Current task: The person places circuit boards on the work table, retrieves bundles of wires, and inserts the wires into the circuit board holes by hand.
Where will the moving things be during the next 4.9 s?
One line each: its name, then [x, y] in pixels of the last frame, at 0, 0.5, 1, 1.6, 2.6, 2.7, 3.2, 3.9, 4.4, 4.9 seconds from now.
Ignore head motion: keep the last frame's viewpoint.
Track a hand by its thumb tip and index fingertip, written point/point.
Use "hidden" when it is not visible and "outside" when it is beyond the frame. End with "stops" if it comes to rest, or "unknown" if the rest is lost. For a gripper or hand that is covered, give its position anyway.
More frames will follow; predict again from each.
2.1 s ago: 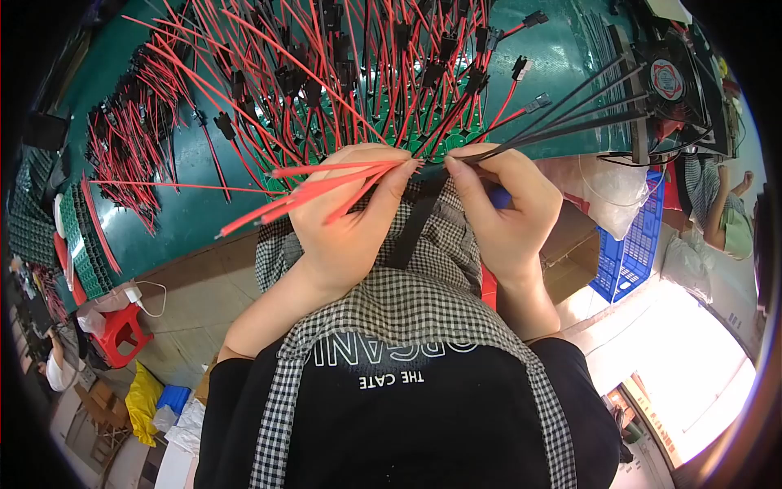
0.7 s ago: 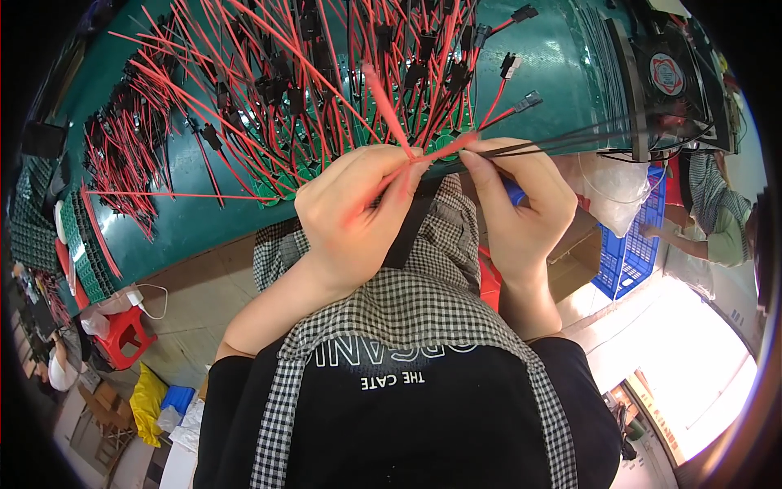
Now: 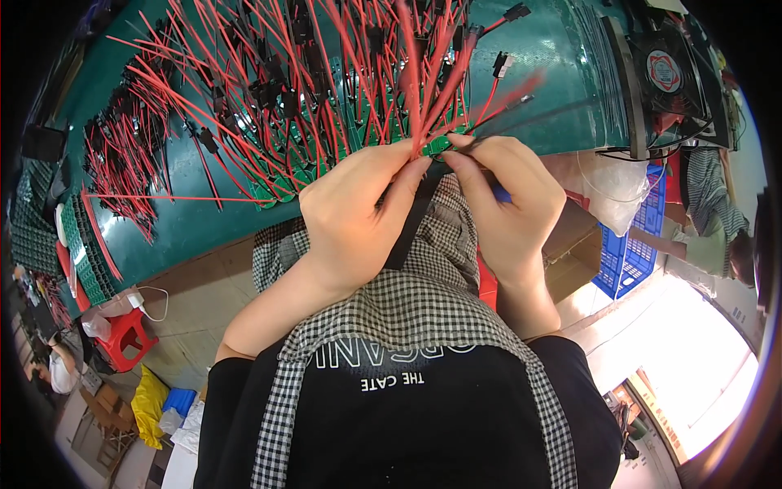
bundle of red wires: [423, 110] [422, 114] [430, 153] [435, 156] [460, 90] [446, 101] [437, 111] [411, 123] [461, 85] [245, 303]
bundle of black wires: [538, 120] [562, 146] [580, 145] [570, 131] [522, 75] [541, 83] [580, 104] [563, 94] [512, 81] [597, 124]
left hand: [411, 162]/[410, 140] [420, 161]/[411, 151] [435, 164]/[429, 151] [430, 163]/[426, 153] [435, 154]/[433, 128] [432, 154]/[428, 133] [454, 161]/[443, 151] [437, 158]/[427, 152] [445, 149]/[447, 118] [376, 193]/[370, 181]
right hand: [454, 156]/[463, 141] [469, 158]/[481, 152] [476, 152]/[491, 149] [477, 150]/[487, 145] [473, 145]/[483, 134] [476, 145]/[485, 137] [497, 146]/[506, 139] [477, 142]/[485, 135] [480, 143]/[486, 122] [512, 145]/[513, 142]

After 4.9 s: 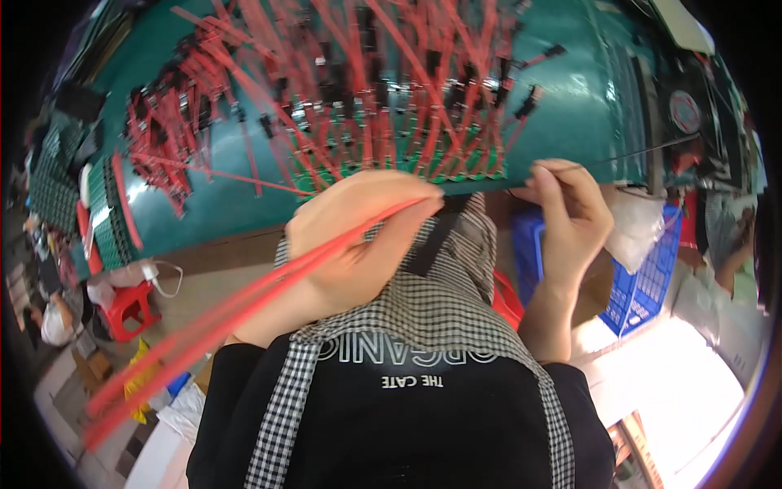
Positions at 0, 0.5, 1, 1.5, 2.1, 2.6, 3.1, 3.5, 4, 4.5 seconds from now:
bundle of red wires: [275, 287] [171, 171] [196, 118] [119, 161] [116, 181] [132, 194] stops
bundle of black wires: [617, 158] [616, 151] [610, 158] [633, 183] [641, 109] hidden hidden hidden hidden hidden
green circuit board panel full of wires: [403, 144] [403, 144] [403, 144] [403, 144] [403, 144] [406, 130] [426, 71] [435, 50] [435, 52] [431, 40]
left hand: [414, 200]/[411, 188] [202, 185]/[210, 179] [270, 153]/[269, 142] [157, 169]/[160, 151] [126, 203]/[127, 204] [325, 214]/[293, 175] [336, 135]/[310, 98] [298, 14]/outside [303, 45]/[276, 15] [303, 103]/[293, 53]
right hand: [538, 171]/[539, 168] [551, 164]/[550, 162] [551, 176]/[554, 176] [567, 170]/[571, 160] [634, 131]/[639, 125] [509, 183]/[532, 144] [508, 142]/[532, 115] [510, 128]/[532, 101] [512, 117]/[530, 92] [502, 109]/[525, 88]

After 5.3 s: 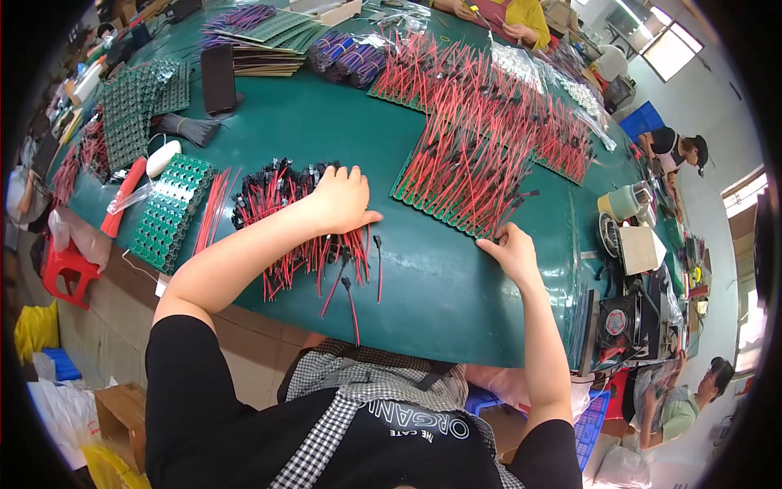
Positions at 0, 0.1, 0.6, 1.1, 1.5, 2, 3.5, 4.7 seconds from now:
green circuit board panel full of wires: [458, 186] [449, 180] [396, 134] [322, 111] [321, 102] [316, 101] [309, 96] [309, 96]
green circuit board panel: [171, 210] [171, 210] [171, 210] [171, 210] [171, 210] [171, 210] [171, 210] [475, 331]
left hand: [372, 215]/[357, 181] [376, 208]/[358, 177] [336, 160]/[327, 137] [268, 142]/[261, 122] [269, 131]/[260, 116] [263, 133]/[255, 120] [244, 127]/[233, 107] [455, 368]/[486, 319]
right hand: [479, 243]/[500, 240] [472, 235]/[494, 232] [418, 190]/[443, 188] [348, 156]/[375, 152] [344, 145]/[370, 140] [348, 143]/[363, 141] [333, 164]/[328, 147] [513, 336]/[524, 316]

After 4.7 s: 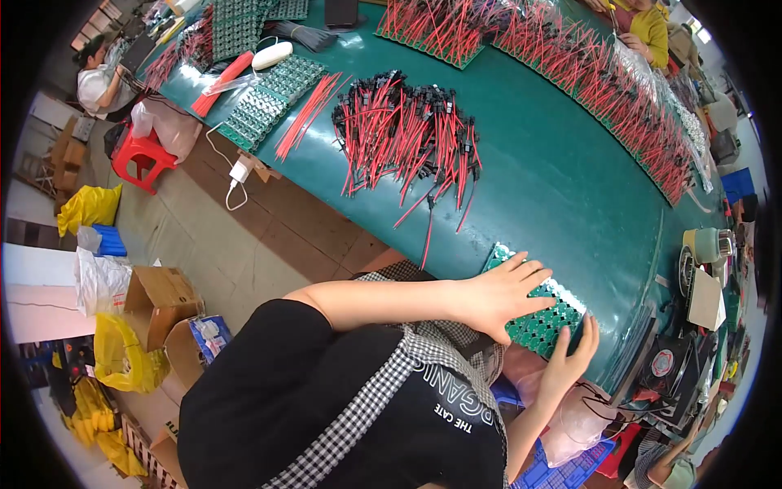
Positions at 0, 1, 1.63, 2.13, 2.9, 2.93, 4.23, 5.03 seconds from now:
green circuit board panel: [538, 306] [533, 277] stops
red and black connector wire: hidden [522, 265] [548, 231] [544, 236] [536, 218] stops
red and black connector wire: hidden hidden [455, 184] [454, 199] [536, 256] [537, 264] [551, 227] [548, 229]
red and black connector wire: hidden hidden hidden hidden hidden hidden [453, 213] [533, 275]
left hand: [506, 335]/[554, 295] [473, 273]/[475, 264] [442, 207]/[424, 206] [429, 218]/[423, 230] [488, 275]/[488, 274] [490, 279]/[490, 280] [450, 213]/[459, 194] [482, 278]/[488, 277]
right hand: [571, 327]/[587, 311] [490, 275]/[491, 272] [519, 244]/[522, 244] [515, 242]/[521, 244] [497, 284]/[503, 274] [500, 287]/[506, 276] [527, 246]/[535, 251] [512, 275]/[509, 271]

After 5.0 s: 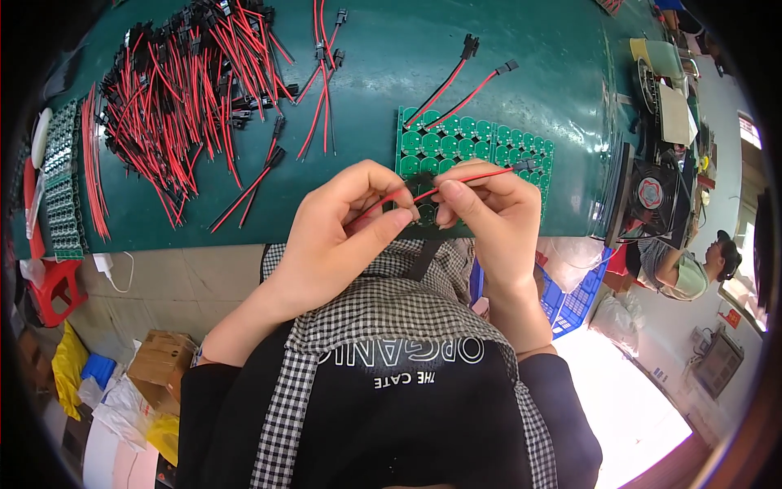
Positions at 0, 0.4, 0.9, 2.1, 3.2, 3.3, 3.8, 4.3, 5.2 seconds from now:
red and black connector wire: [474, 178] [510, 128] [507, 118] [492, 96] [485, 97] stops
red and black connector wire: [379, 203] [380, 156] [350, 124] [422, 138] [521, 118] [521, 119] [522, 122] [519, 126] [510, 106]
red and black connector wire: hidden hidden hidden hidden [320, 89] [318, 89] [318, 88] [344, 95] [467, 169]
left hand: [400, 214]/[407, 207] [397, 174]/[404, 166] [338, 146]/[364, 147] [365, 182]/[371, 148] [315, 112]/[305, 114] [310, 111]/[299, 113] [321, 137]/[313, 130] [330, 146]/[334, 136] [400, 193]/[397, 188]
right hand: [441, 187]/[434, 181] [457, 148]/[460, 148] [461, 129]/[468, 129] [458, 132]/[462, 123] [477, 132]/[482, 132] [477, 132]/[482, 132] [478, 133]/[483, 131] [477, 134]/[481, 132] [468, 135]/[478, 135]

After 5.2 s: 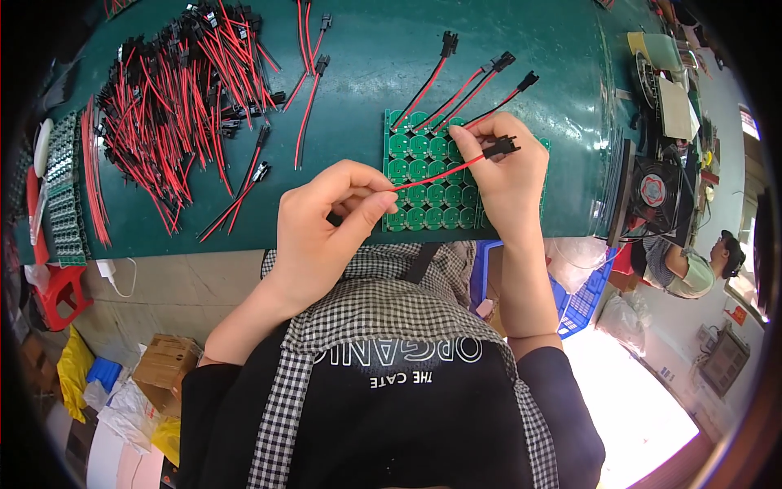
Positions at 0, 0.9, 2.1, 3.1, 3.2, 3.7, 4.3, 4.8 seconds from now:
red and black connector wire: [455, 170] [504, 217] [518, 122] stops
red and black connector wire: [305, 116] [305, 116] [413, 160] [538, 125] [536, 124] [532, 120] stops
red and black connector wire: [235, 204] [235, 204] [235, 204] [231, 192] [229, 194] [323, 202] [487, 207] [558, 138]
left hand: [388, 196]/[386, 191] [437, 251]/[437, 244] [365, 187]/[375, 175] [241, 180]/[227, 175] [240, 181]/[227, 181] [311, 202]/[310, 197] [419, 225]/[417, 217] [290, 175]/[262, 178]
right hand: [460, 135]/[470, 134] [452, 243]/[452, 231] [488, 135]/[492, 135] [503, 138]/[506, 141] [502, 138]/[505, 141] [499, 139]/[505, 139] [504, 199]/[505, 190] [521, 142]/[521, 141]

